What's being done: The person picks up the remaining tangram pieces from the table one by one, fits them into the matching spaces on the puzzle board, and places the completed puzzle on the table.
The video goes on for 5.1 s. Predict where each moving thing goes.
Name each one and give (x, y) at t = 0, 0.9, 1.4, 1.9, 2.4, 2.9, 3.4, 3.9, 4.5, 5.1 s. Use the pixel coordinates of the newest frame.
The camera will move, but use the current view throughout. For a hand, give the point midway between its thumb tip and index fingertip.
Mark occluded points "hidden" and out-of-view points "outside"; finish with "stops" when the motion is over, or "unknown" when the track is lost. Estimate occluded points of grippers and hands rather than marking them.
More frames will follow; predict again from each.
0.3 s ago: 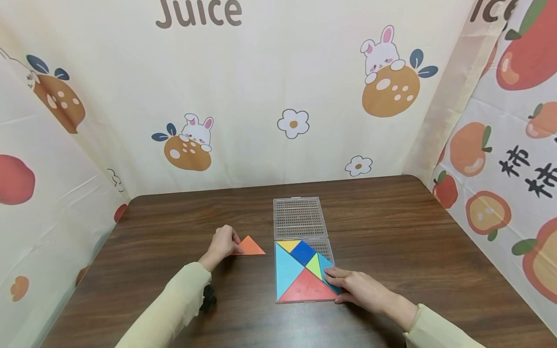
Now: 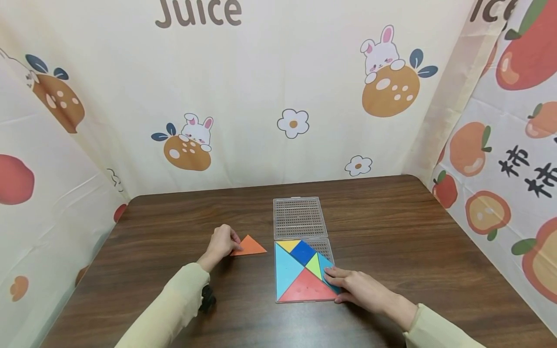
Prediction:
orange triangle tangram piece: (249, 246) (260, 241) (275, 236) (294, 236) (307, 237) (316, 242) (319, 244) (320, 245) stops
left hand: (240, 249) (252, 241) (268, 233) (287, 229) (302, 230) (310, 235) (314, 238) stops

